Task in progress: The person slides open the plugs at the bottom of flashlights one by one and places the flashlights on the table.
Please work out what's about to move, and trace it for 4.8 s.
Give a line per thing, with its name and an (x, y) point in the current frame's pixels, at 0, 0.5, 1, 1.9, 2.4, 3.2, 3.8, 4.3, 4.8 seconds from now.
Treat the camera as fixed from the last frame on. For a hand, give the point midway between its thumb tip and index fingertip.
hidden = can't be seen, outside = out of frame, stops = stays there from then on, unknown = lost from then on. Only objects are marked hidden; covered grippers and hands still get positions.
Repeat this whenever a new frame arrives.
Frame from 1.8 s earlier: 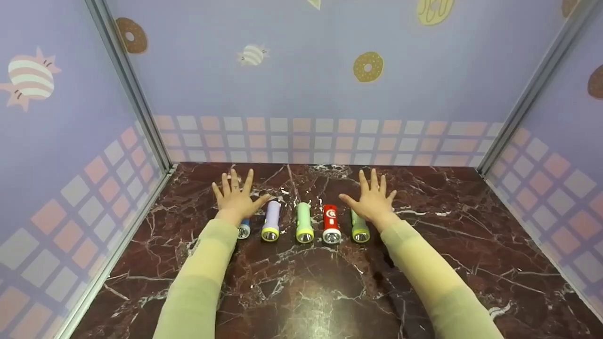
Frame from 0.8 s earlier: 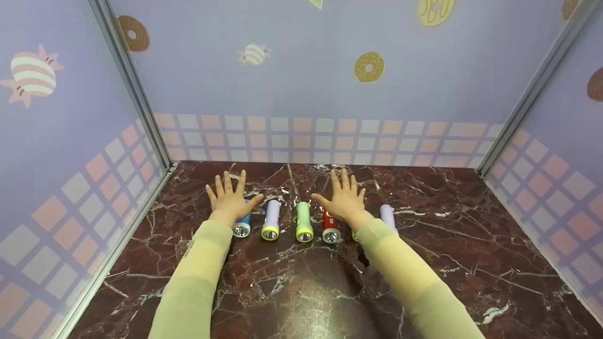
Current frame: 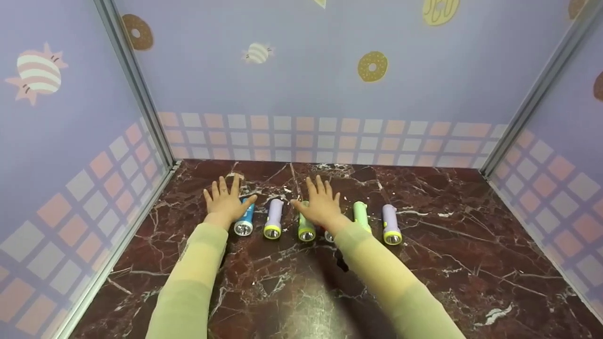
blue flashlight: (247, 216) (247, 216) (247, 216) (246, 215) (245, 215) (245, 215) (243, 210) (251, 203) (258, 200)
left hand: (243, 181) (238, 186) (236, 188) (240, 202) (239, 205) (242, 207) (238, 199) (245, 192) (253, 189)
right hand: (296, 185) (279, 190) (265, 195) (247, 205) (247, 212) (245, 218) (247, 209) (252, 200) (259, 195)

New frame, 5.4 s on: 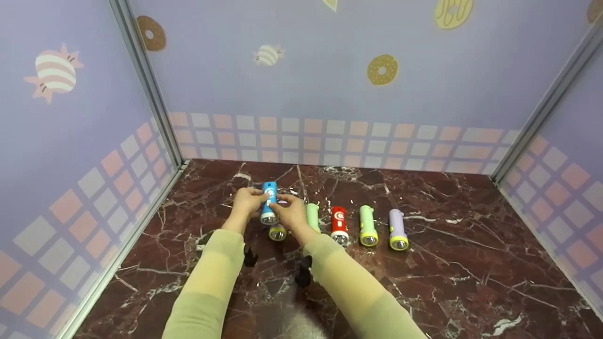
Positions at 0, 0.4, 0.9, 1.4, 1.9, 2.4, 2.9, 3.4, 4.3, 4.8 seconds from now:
blue flashlight: (269, 201) (275, 200) (284, 198) (293, 199) (299, 202) (307, 204) (316, 207) (324, 214) (333, 224) (334, 225)
left hand: (263, 190) (269, 189) (278, 187) (286, 187) (292, 190) (301, 193) (308, 197) (317, 203) (325, 212) (327, 212)
right hand: (270, 196) (276, 195) (285, 194) (293, 195) (300, 197) (309, 199) (317, 204) (326, 211) (335, 222) (337, 222)

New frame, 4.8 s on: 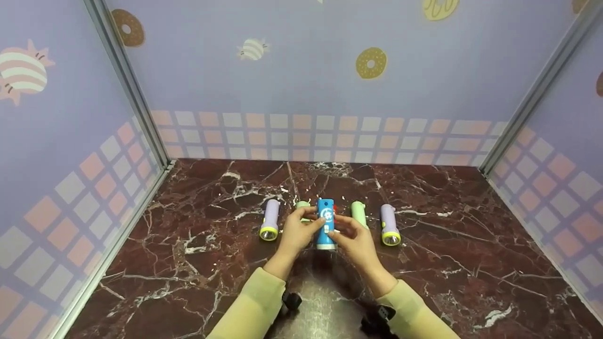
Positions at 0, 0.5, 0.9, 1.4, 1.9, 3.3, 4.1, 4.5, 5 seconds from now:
blue flashlight: (326, 223) (328, 225) (328, 227) (329, 227) (326, 229) (323, 233) stops

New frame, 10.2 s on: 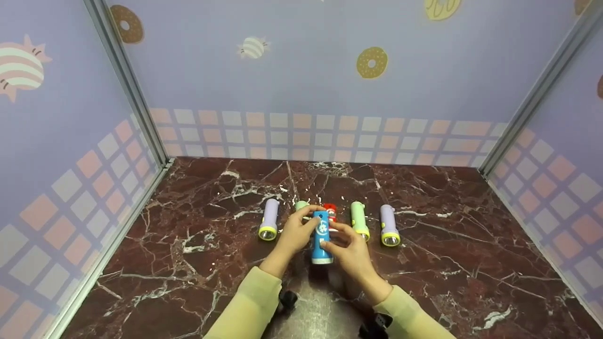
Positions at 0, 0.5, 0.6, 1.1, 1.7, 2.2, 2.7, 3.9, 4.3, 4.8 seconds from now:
blue flashlight: (321, 236) (321, 237) (321, 237) (321, 236) (324, 234) (327, 230) (325, 228) (318, 223) (317, 222) (312, 217)
left hand: (320, 210) (319, 210) (319, 210) (319, 210) (317, 205) (320, 209) (319, 208) (309, 203) (309, 203) (304, 198)

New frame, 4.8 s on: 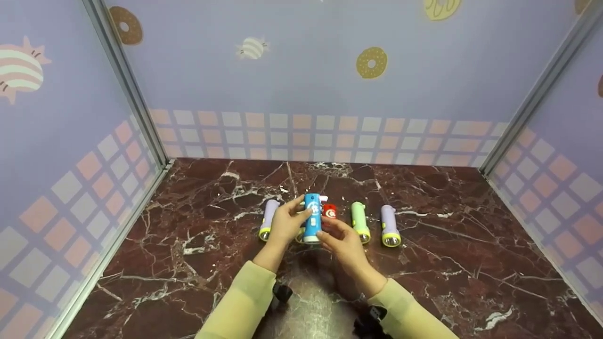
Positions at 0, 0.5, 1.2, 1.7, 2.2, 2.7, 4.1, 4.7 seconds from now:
blue flashlight: (313, 218) (302, 211) (283, 205) (268, 202) (256, 202) (246, 204) (238, 218) (238, 220)
left hand: (305, 199) (295, 193) (275, 187) (261, 185) (252, 186) (241, 188) (236, 204) (236, 207)
right hand: (316, 222) (306, 215) (285, 206) (270, 203) (256, 202) (246, 207) (239, 231) (240, 231)

